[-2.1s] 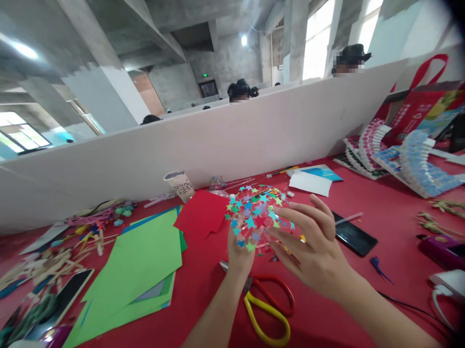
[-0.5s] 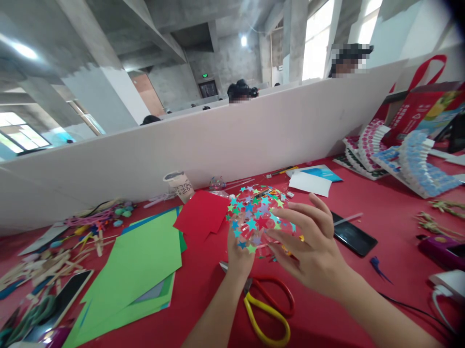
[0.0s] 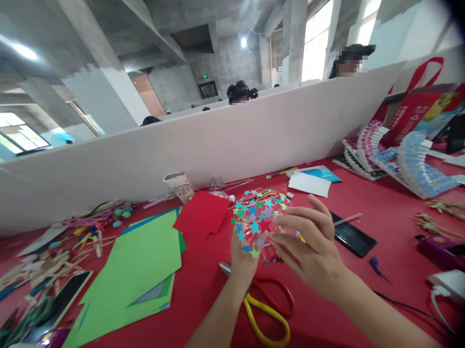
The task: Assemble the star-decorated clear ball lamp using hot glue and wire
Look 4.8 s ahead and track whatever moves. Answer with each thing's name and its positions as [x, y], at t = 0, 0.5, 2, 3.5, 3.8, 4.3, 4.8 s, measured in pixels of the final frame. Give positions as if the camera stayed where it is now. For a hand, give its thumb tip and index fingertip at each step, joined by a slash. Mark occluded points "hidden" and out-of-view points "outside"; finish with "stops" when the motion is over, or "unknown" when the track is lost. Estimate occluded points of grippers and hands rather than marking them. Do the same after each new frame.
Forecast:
clear plastic ball decorated with stars: [260, 221] [260, 220] [249, 217] stops
left hand: [263, 233]/[249, 219] [259, 233]/[246, 220] [242, 222]/[242, 219] [240, 233]/[235, 216] [234, 217]/[231, 212] stops
right hand: [278, 235]/[272, 240] [284, 241]/[281, 242] [261, 208]/[259, 205] [277, 211]/[276, 209] [262, 202]/[261, 200] [260, 210]/[259, 207] [279, 216]/[279, 213]

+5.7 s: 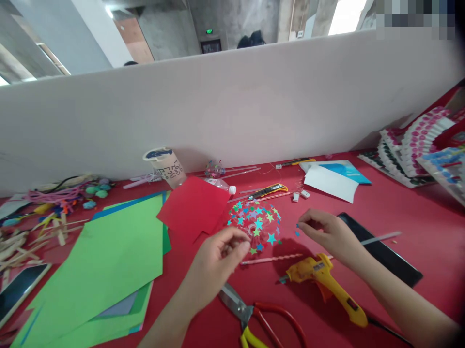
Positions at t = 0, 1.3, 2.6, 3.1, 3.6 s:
small blue star sequin: [299, 225] [302, 316] [288, 291] hidden hidden
left hand: [250, 244]/[250, 245] [304, 317]/[303, 327] [285, 290]/[282, 298] [278, 290]/[279, 296] [263, 275]/[263, 280]
right hand: [298, 224]/[299, 231] [303, 301]/[308, 314] [295, 274]/[295, 269] [292, 241]/[289, 231] [279, 248]/[275, 237]

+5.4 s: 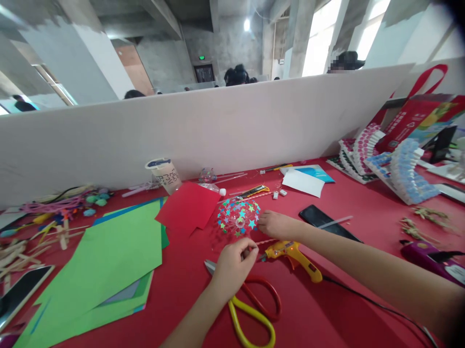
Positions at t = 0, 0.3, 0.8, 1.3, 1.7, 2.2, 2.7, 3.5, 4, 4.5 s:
yellow hot glue gun: [292, 252] [292, 252] [292, 252] [292, 252] [292, 252] [292, 252] [291, 251] [312, 244] [320, 255] [319, 254]
small green star sequin: hidden hidden [272, 234] [270, 243] [268, 244] [271, 245] [252, 237] stops
left hand: [256, 250]/[258, 255] [260, 249]/[262, 254] [272, 238]/[273, 238] [266, 245]/[269, 250] [265, 244]/[269, 249] [271, 249]/[272, 253] [250, 239]/[251, 242] [249, 241]/[248, 245] [247, 242]/[249, 249] [249, 244]/[251, 251]
right hand: [262, 239]/[255, 232] [260, 237]/[253, 229] [275, 237]/[272, 238] [276, 240]/[278, 248] [276, 253]/[269, 257] [276, 244]/[277, 252] [295, 248]/[297, 246] [302, 260]/[295, 260] [306, 266]/[305, 275] [306, 269]/[306, 282]

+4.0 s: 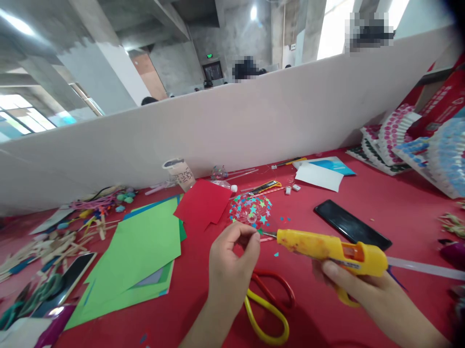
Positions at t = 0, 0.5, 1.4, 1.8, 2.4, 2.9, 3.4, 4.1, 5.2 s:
yellow hot glue gun: [334, 251] [334, 250] [336, 252] [337, 252] [338, 253] [321, 244] [288, 245] [282, 241] [282, 241]
small green star sequin: [259, 232] [261, 232] [262, 233] [262, 233] [263, 232] [254, 233] [256, 240] [262, 241] [253, 207]
left hand: [256, 236]/[258, 243] [257, 238]/[260, 245] [258, 239]/[262, 246] [258, 238]/[263, 245] [257, 238]/[262, 243] [250, 236]/[252, 240] [253, 240]/[256, 246] [262, 241]/[262, 244] [242, 215]/[246, 207]
right hand: [318, 262]/[318, 270] [319, 265]/[320, 277] [320, 263]/[329, 282] [319, 264]/[331, 285] [321, 263]/[332, 287] [306, 259]/[311, 271] [288, 252]/[303, 264] [273, 241]/[267, 245] [257, 208]/[255, 210]

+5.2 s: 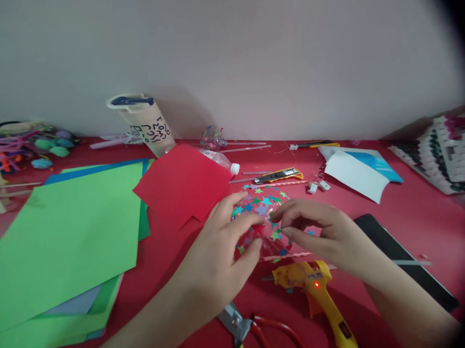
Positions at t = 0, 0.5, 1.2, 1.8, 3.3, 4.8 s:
left hand: [255, 237]/[265, 222] [258, 227]/[266, 217] [259, 228]/[269, 228] [255, 232]/[269, 232] [258, 233]/[270, 226] [260, 238]/[272, 212]
right hand: [288, 232]/[285, 236] [287, 232]/[285, 237] [283, 230]/[280, 234] [285, 238]/[275, 238] stops

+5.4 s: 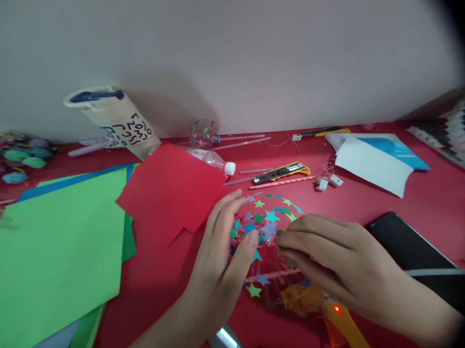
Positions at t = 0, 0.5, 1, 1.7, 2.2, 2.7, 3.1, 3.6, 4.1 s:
clear plastic ball decorated with stars: [270, 242] [263, 233] [273, 248] [281, 248] [277, 247] [277, 245] [280, 241] stops
left hand: [247, 230]/[248, 201] [255, 240]/[250, 206] [253, 230]/[244, 200] [250, 220]/[252, 212] [277, 268]/[271, 210] [271, 260]/[274, 217] [269, 262]/[289, 235] [264, 255]/[280, 243] [269, 257]/[279, 239]
right hand: [295, 255]/[278, 250] [305, 243]/[290, 240] [300, 233]/[287, 238] [301, 215]/[290, 217] [288, 211]/[292, 229] [312, 202]/[306, 206] [300, 222]/[290, 224] [303, 221]/[297, 221] [304, 223]/[297, 224]

